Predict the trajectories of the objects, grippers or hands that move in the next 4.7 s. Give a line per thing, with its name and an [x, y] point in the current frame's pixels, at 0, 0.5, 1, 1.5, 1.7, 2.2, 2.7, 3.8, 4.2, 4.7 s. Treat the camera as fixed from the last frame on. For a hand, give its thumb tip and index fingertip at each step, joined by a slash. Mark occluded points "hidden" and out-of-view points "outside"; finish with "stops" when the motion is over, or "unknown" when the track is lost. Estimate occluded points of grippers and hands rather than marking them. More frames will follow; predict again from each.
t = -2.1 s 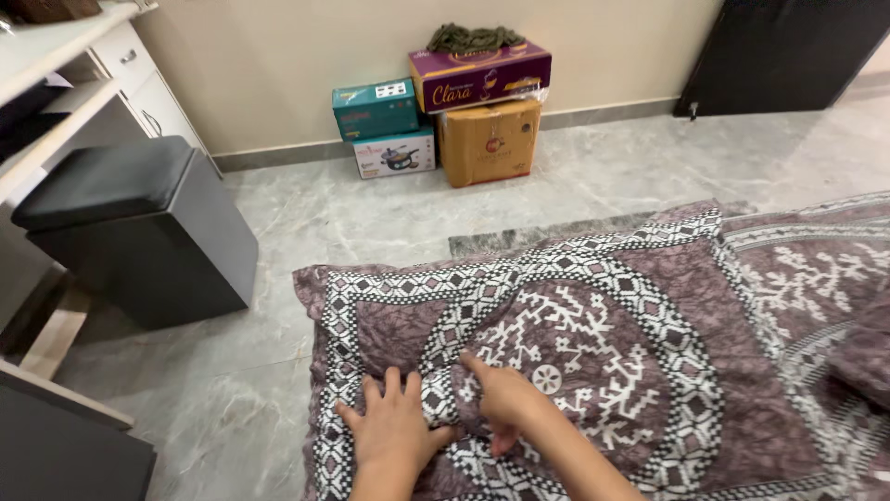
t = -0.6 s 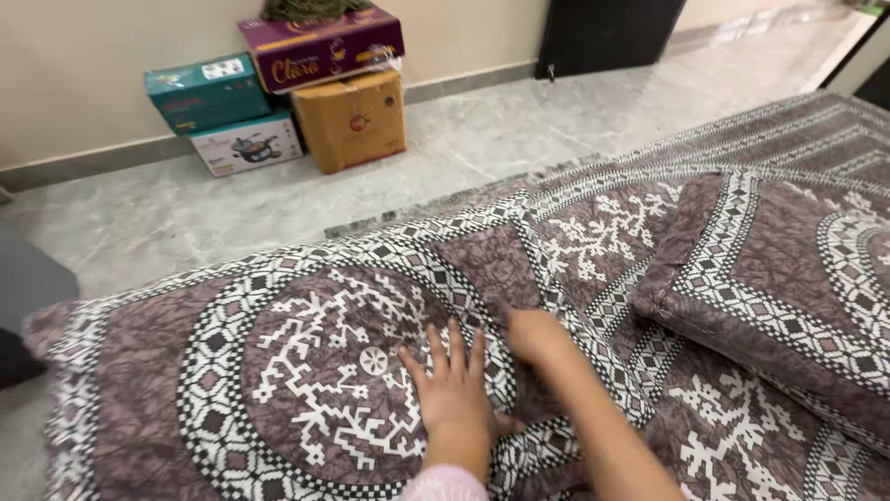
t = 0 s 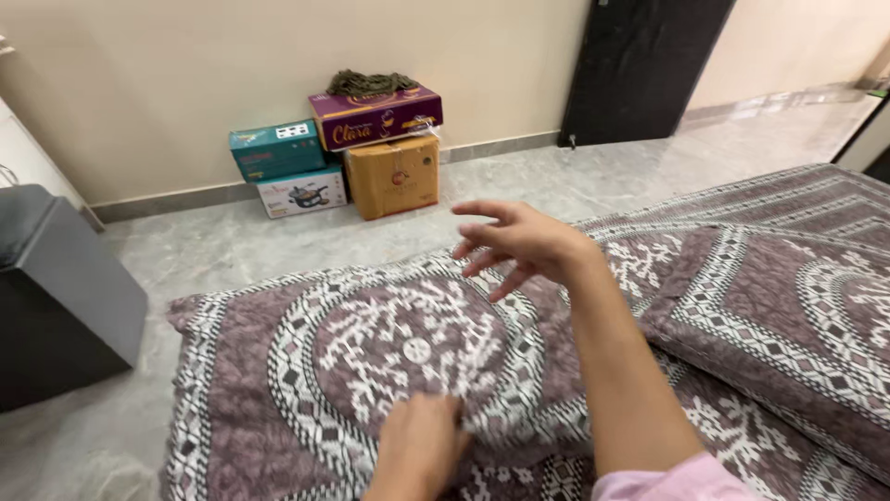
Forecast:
mauve patterned pillow: [417, 349] [446, 397] [450, 403] [464, 407] [462, 390] [441, 386] [446, 417] [410, 377] [423, 372] [442, 375]
left hand: [452, 439]/[449, 425] [368, 378]/[342, 327] [417, 406]/[384, 355] [411, 393]/[384, 343] [371, 398]/[304, 352] [352, 387]/[289, 372] [345, 426]/[283, 400] [574, 368]/[546, 323] [548, 337]/[519, 281] [430, 361]/[402, 302]
right hand: [463, 233]/[456, 216] [378, 339]/[371, 294] [425, 351]/[418, 326] [437, 379]/[427, 374] [401, 372]/[411, 336] [376, 360]/[388, 325] [419, 400]/[403, 395] [586, 170]/[577, 137] [541, 238]/[530, 195] [485, 289]/[480, 228]

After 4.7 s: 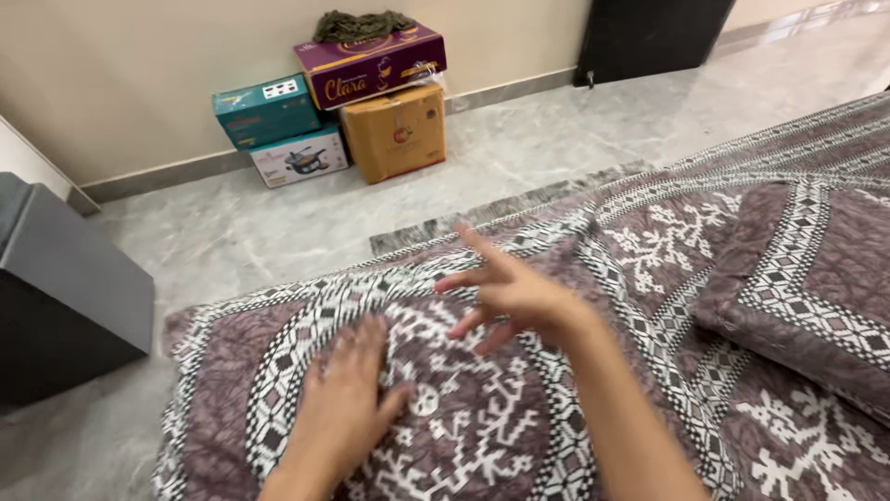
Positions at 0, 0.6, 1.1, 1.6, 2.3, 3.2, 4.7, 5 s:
mauve patterned pillow: [423, 401] [422, 412] [453, 408] [444, 404] [398, 395] [425, 399] [447, 384] [428, 370]
left hand: [409, 385]/[375, 317] [350, 416]/[299, 362] [321, 390]/[259, 351] [439, 424]/[407, 361] [556, 430]/[522, 359] [348, 432]/[323, 377] [381, 409]/[334, 365] [396, 384]/[363, 341]
right hand: [468, 303]/[462, 227] [367, 374]/[389, 317] [428, 350]/[461, 317] [440, 308]/[456, 273] [570, 292]/[537, 252] [417, 348]/[389, 320] [389, 394]/[367, 352] [491, 280]/[536, 250]

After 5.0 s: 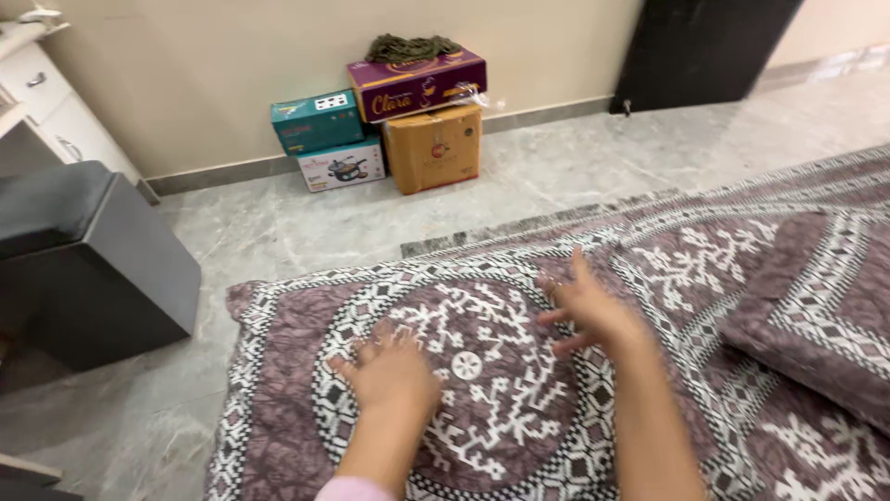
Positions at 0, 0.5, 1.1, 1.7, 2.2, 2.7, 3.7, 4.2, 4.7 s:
mauve patterned pillow: [467, 366] [448, 377] [455, 372] [449, 330] [441, 407] [406, 364] [469, 389] [471, 370] [439, 362]
left hand: [435, 377]/[404, 332] [557, 428]/[510, 328] [565, 400]/[520, 318] [388, 429]/[398, 401] [248, 54]/[235, 18] [363, 351]/[310, 265] [494, 409]/[439, 339] [355, 447]/[285, 417] [350, 445]/[284, 429]
right hand: [538, 281]/[585, 255] [577, 313]/[604, 298] [569, 335]/[566, 334] [545, 284]/[516, 264] outside [384, 267]/[396, 206] [478, 340]/[498, 301] [361, 438]/[362, 345] [337, 438]/[342, 355]

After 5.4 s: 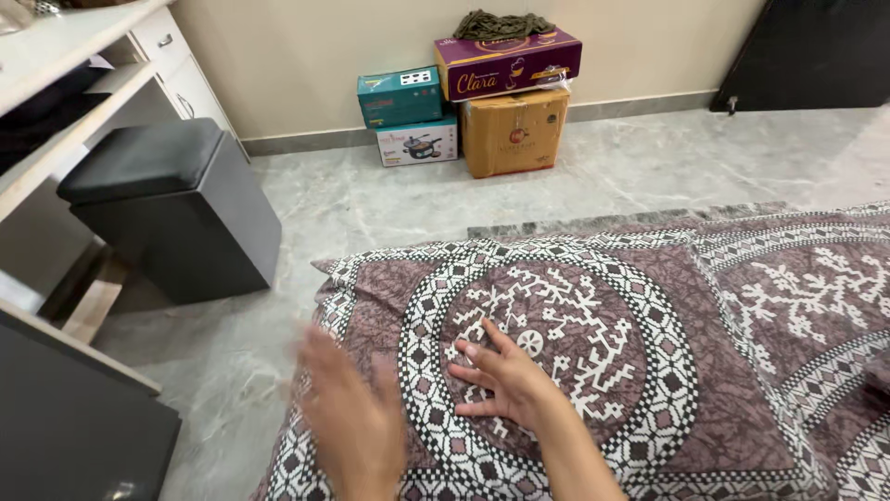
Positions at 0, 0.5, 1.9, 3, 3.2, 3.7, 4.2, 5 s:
mauve patterned pillow: [530, 342] [549, 337] [510, 359] [537, 346] [539, 350] [549, 344] [543, 321] [526, 319]
left hand: [397, 358]/[327, 323] [435, 365]/[381, 321] [689, 382]/[663, 317] [620, 372]/[571, 303] [607, 374]/[572, 308] [505, 400]/[454, 332] [513, 351]/[463, 306] [647, 431]/[623, 337]
right hand: [467, 342]/[492, 325] [489, 336]/[514, 322] [813, 271]/[780, 238] [588, 325]/[581, 307] [591, 372]/[576, 359] [535, 367]/[548, 289] [557, 338]/[550, 280] [690, 329]/[724, 322]

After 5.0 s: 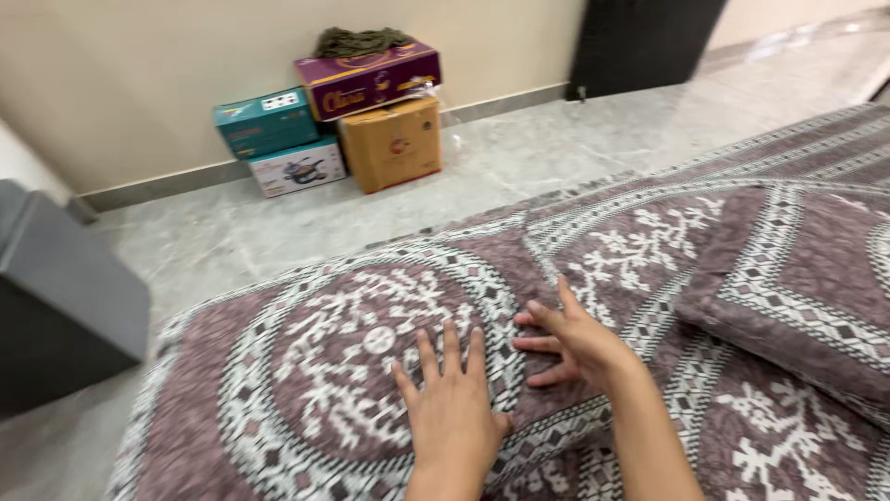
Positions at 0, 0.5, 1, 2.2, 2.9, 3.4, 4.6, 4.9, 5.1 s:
mauve patterned pillow: [378, 341] [382, 333] [386, 329] [403, 322] [415, 308] [525, 318] [475, 308] [386, 317] [414, 330]
left hand: [507, 421]/[471, 333] [514, 379]/[468, 305] [527, 387]/[482, 314] [324, 415]/[249, 394] [352, 235]/[348, 256] [393, 422]/[350, 367] [247, 325]/[219, 353] [335, 360]/[286, 302] [463, 352]/[403, 287]
right hand: [532, 304]/[567, 286] [517, 300]/[533, 295] [520, 328]/[519, 288] [337, 359]/[344, 366] [421, 99]/[452, 114] [360, 345]/[393, 315] [362, 207]/[407, 181] [406, 264]/[433, 229] [457, 259]/[487, 244]

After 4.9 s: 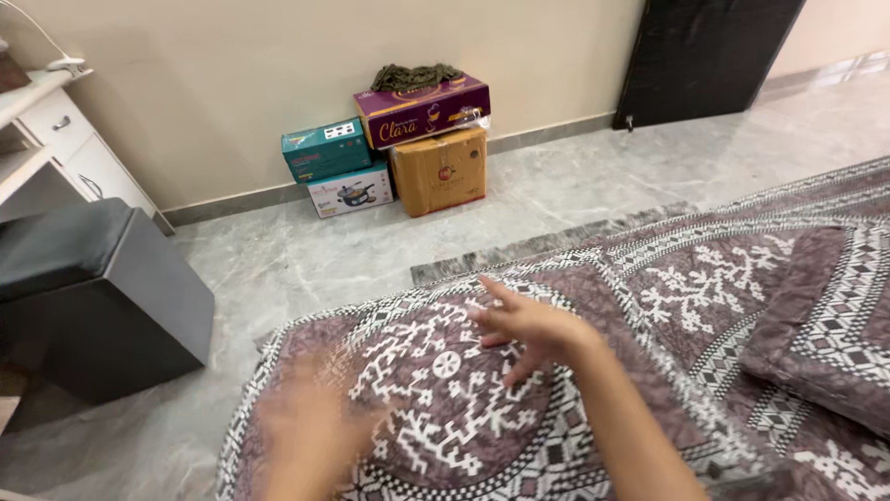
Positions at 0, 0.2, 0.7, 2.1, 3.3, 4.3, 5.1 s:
mauve patterned pillow: [446, 365] [472, 379] [469, 359] [458, 360] [460, 358] [453, 355] [445, 349]
left hand: [396, 407]/[350, 344] [526, 408]/[467, 336] [510, 404]/[451, 351] [616, 451]/[555, 356] [424, 413]/[359, 378] outside/[264, 494] [365, 500]/[289, 498]
right hand: [470, 314]/[491, 277] [516, 308]/[542, 292] [519, 305]/[551, 295] [557, 352]/[596, 330] [404, 376]/[430, 315] [306, 500]/[338, 395] [351, 473]/[361, 393]

